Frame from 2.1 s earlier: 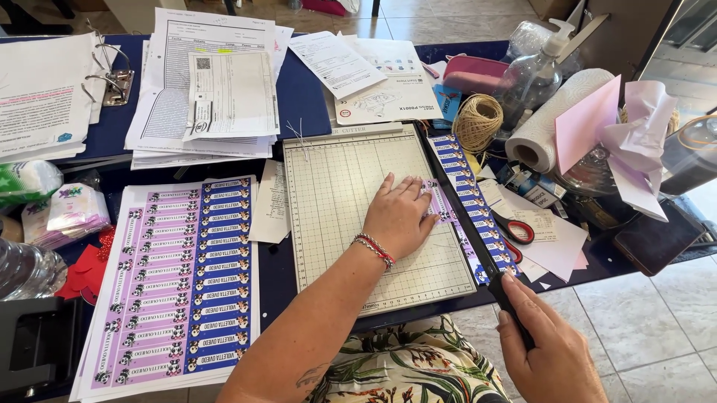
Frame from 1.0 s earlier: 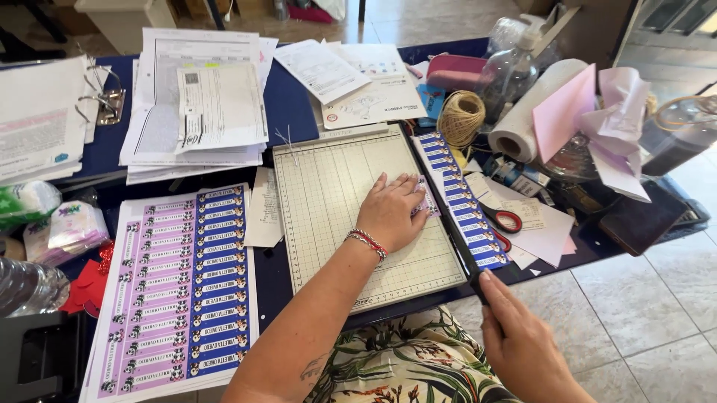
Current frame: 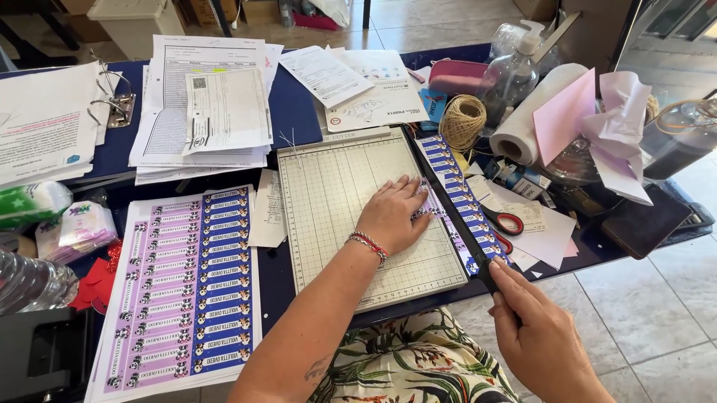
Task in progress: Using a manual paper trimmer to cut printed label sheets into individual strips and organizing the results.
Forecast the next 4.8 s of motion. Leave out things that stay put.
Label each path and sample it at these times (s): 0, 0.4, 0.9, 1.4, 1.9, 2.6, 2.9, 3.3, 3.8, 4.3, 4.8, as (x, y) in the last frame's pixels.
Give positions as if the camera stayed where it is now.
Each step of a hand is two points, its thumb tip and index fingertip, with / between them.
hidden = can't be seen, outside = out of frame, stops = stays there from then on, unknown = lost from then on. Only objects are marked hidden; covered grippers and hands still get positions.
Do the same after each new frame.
black paper trimmer blade arm: (459, 227) (456, 225) (463, 230) (467, 227) (485, 213) (484, 217) (470, 230) (463, 228) stops
left hand: (433, 214)/(427, 189) (432, 214)/(428, 189) (434, 213)/(429, 189) (415, 216)/(411, 190) (426, 217)/(427, 203) (431, 217)/(441, 186) (423, 216)/(422, 197) (429, 215)/(425, 197) stops
right hand: (498, 303)/(493, 266) (495, 307)/(489, 268) (498, 306)/(492, 268) (502, 294)/(500, 258) (522, 278)/(525, 232) (517, 287)/(519, 247) (487, 316)/(502, 279) (487, 307)/(492, 261) stops

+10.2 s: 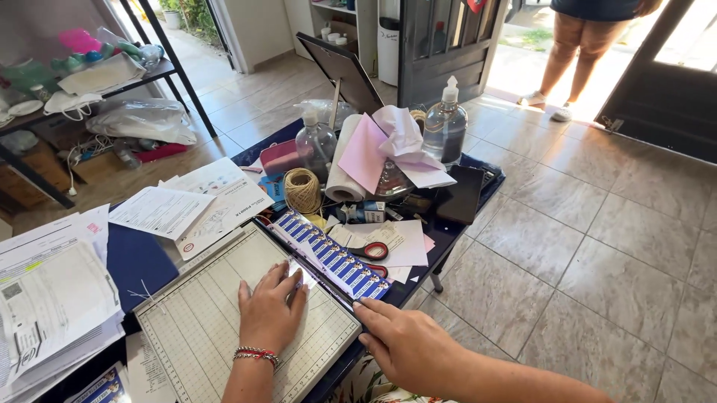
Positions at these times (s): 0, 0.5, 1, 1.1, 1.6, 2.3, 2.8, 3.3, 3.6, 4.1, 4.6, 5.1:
black paper trimmer blade arm: (319, 280) (318, 276) (316, 278) (320, 282) (316, 286) (318, 288) (316, 290) (321, 287) (322, 287) (308, 264) (323, 273) (320, 279)
purple label piece being trimmed: (299, 272) (302, 270) (298, 272) (296, 274) (274, 284) (272, 282) (276, 281) (272, 280) (276, 282) (260, 270) stops
left hand: (306, 286)/(302, 273) (305, 286)/(301, 273) (305, 285)/(300, 273) (305, 283)/(301, 274) (302, 287)/(298, 276) (303, 280)/(295, 275) (305, 279)/(297, 281) (306, 282)/(296, 281) (295, 284)/(294, 278) (243, 251)/(238, 229) (159, 365)/(137, 316) (285, 277)/(281, 258)
right hand: (362, 337)/(355, 306) (361, 339)/(355, 306) (361, 338)/(354, 307) (362, 338)/(354, 307) (372, 333)/(353, 304) (373, 339)/(354, 308) (356, 357)/(353, 305) (374, 345)/(357, 310) (370, 337)/(354, 299) (359, 329)/(341, 285) (355, 345)/(345, 293) (374, 328)/(353, 302)

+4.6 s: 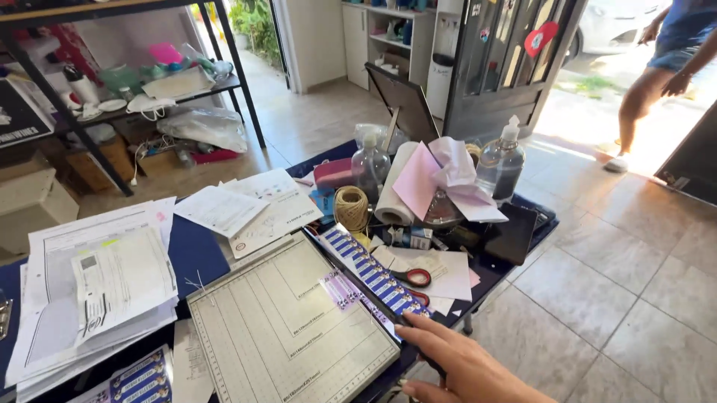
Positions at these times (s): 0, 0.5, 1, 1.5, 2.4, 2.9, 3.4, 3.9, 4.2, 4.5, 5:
black paper trimmer blade arm: (376, 302) (375, 309) (366, 309) (365, 301) (368, 299) (377, 296) (375, 294) (365, 304) (360, 315) (361, 313) (365, 312)
purple label piece being trimmed: (342, 289) (342, 289) (308, 316) (299, 309) (352, 307) (347, 302) (347, 302) (325, 305) (329, 300) (334, 296) (340, 295)
left hand: (244, 375)/(235, 324) (334, 300)/(332, 280) (331, 310)/(328, 287) (338, 270)/(360, 275) (340, 272)/(357, 283) (263, 290)/(254, 327) (250, 293)/(254, 297) (335, 310)/(327, 287) (340, 308)/(332, 293) (342, 303)/(336, 289) (325, 301)/(322, 287)
right hand: (404, 385)/(395, 327) (426, 370)/(407, 339) (420, 348)/(411, 317) (411, 325)/(400, 291) (402, 329)/(393, 290) (402, 329)/(395, 287) (398, 328)/(390, 289) (412, 346)/(401, 312) (402, 366)/(393, 332) (405, 369)/(396, 334) (407, 371)/(398, 333)

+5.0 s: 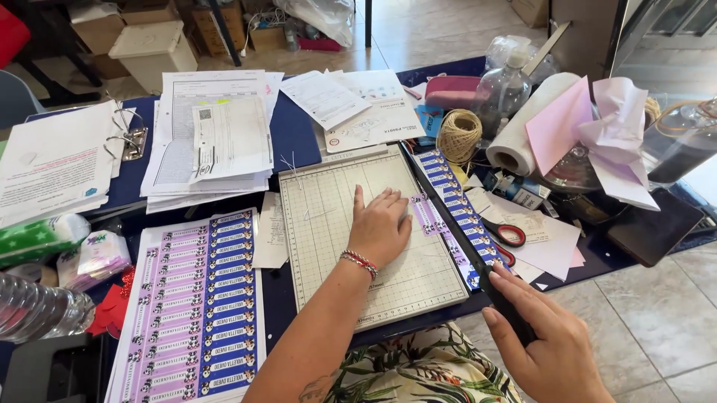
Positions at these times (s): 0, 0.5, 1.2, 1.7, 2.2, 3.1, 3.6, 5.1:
left hand: (411, 217)/(410, 202) (429, 227)/(420, 207) (434, 228)/(427, 208) (435, 228)/(428, 208) (436, 227)/(428, 209) (433, 226)/(428, 215) (438, 224)/(431, 217) (428, 220)/(425, 195)
right hand: (489, 313)/(492, 275) (485, 318)/(492, 278) (482, 321)/(487, 283) (480, 323)/(486, 286) (479, 326)/(485, 288) (476, 328)/(486, 287) (472, 326)/(486, 283) (446, 224)/(432, 196)

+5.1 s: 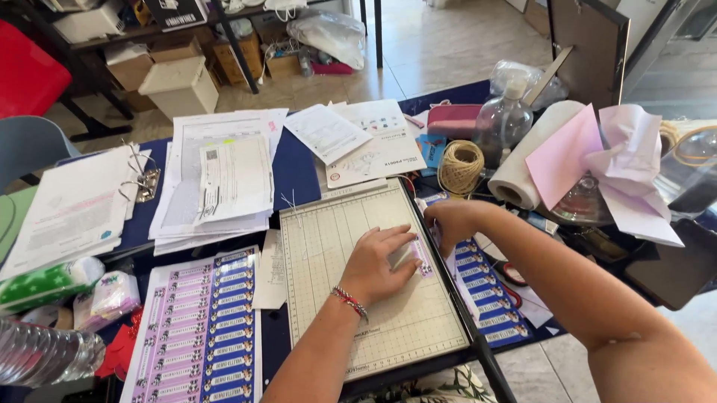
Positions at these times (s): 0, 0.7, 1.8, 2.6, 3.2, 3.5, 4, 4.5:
purple label piece being trimmed: (421, 257) (416, 256) (392, 239) stops
small purple label strip: hidden (447, 225) (375, 206) (379, 209) (378, 209) (380, 203) stops
small purple label strip: hidden (453, 242) (376, 218) (396, 209) stops
small purple label strip: hidden hidden hidden hidden (462, 226) (421, 229) (398, 226) (399, 226)
left hand: (419, 262)/(416, 235) (420, 274)/(412, 240) (356, 211)/(356, 208) (389, 235)/(381, 219) (381, 227)/(379, 216) (401, 235)/(395, 210) (378, 224)/(384, 231) (387, 232)/(384, 226)
right hand: (444, 261)/(429, 230) (451, 247)/(436, 221) (456, 252)/(451, 218) (447, 227)/(442, 208) (468, 213)/(464, 207) (438, 215)/(434, 207) (409, 230)/(405, 208) (403, 232)/(405, 204)

